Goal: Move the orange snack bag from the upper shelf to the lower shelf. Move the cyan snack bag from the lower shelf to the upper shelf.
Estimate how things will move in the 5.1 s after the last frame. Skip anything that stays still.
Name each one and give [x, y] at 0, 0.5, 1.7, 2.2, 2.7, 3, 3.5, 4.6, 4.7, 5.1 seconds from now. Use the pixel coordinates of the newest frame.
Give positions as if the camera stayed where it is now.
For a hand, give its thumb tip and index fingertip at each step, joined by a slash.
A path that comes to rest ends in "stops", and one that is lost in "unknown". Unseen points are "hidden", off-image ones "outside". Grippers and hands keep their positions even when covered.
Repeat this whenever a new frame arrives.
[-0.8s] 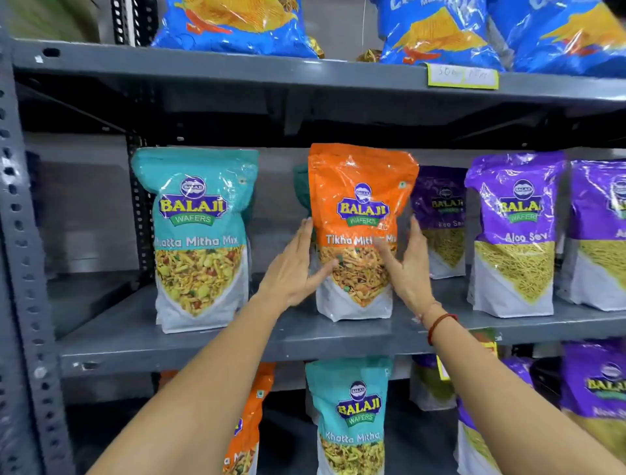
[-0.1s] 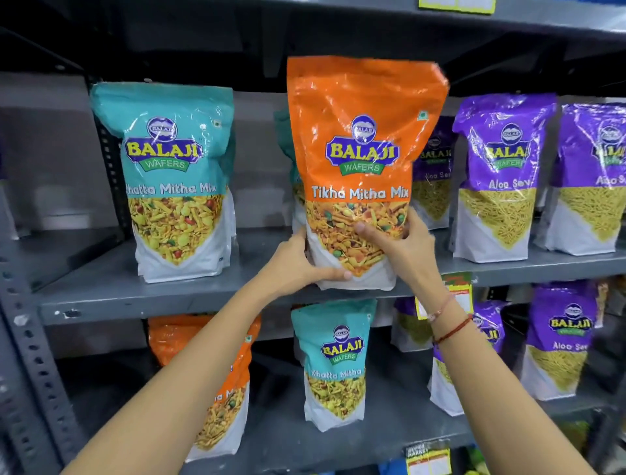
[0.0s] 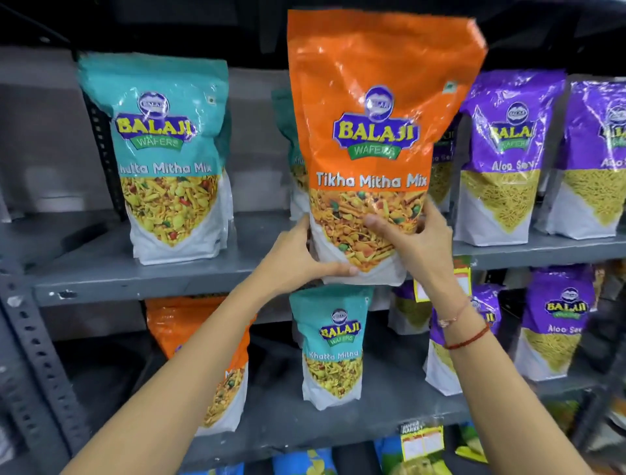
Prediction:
orange Balaji Tikha Mitha snack bag: [375, 152] [396, 288] [402, 351] stops
cyan Balaji Khatta Mitha snack bag: [333, 347] [333, 347] [333, 347] [333, 331] [302, 354] [292, 380] [319, 337] [329, 167] [330, 163] [334, 154]
left hand: [359, 269]/[333, 217] [389, 383]/[360, 326] [324, 386]/[300, 363] [327, 392]/[305, 362] [303, 407]/[275, 375] [295, 431]/[265, 395] [277, 398]/[261, 327] [317, 243]/[302, 221] [325, 244]/[303, 218] [330, 236]/[298, 204]
right hand: [364, 220]/[389, 197] [383, 349]/[412, 312] [360, 414]/[372, 399] [333, 385]/[351, 368] [303, 408]/[323, 379] [288, 431]/[316, 399] [282, 378]/[318, 336] [329, 233]/[340, 203] [330, 228]/[342, 202] [339, 218]/[362, 191]

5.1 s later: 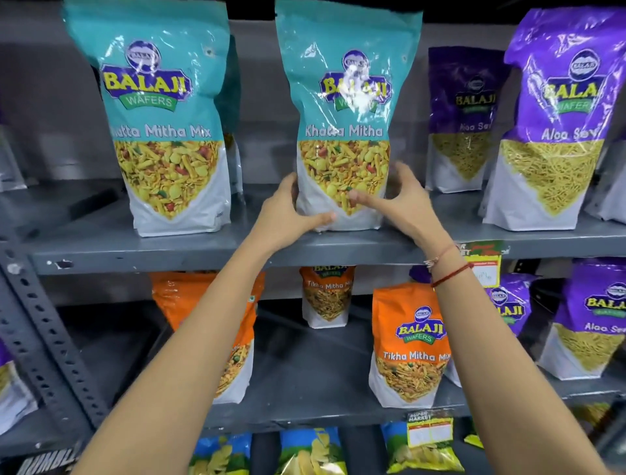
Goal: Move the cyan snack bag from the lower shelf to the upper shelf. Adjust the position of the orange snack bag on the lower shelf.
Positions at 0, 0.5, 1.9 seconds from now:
orange Balaji Tikha Mitha snack bag: [413, 345] [413, 345] [341, 329]
cyan Balaji Khatta Mitha snack bag: [346, 118] [343, 173] [343, 173]
left hand: [339, 214]/[307, 177] [375, 359]/[359, 330] [324, 383]/[306, 356]
right hand: [350, 195]/[380, 165] [429, 346]/[457, 334] [338, 383]/[362, 353]

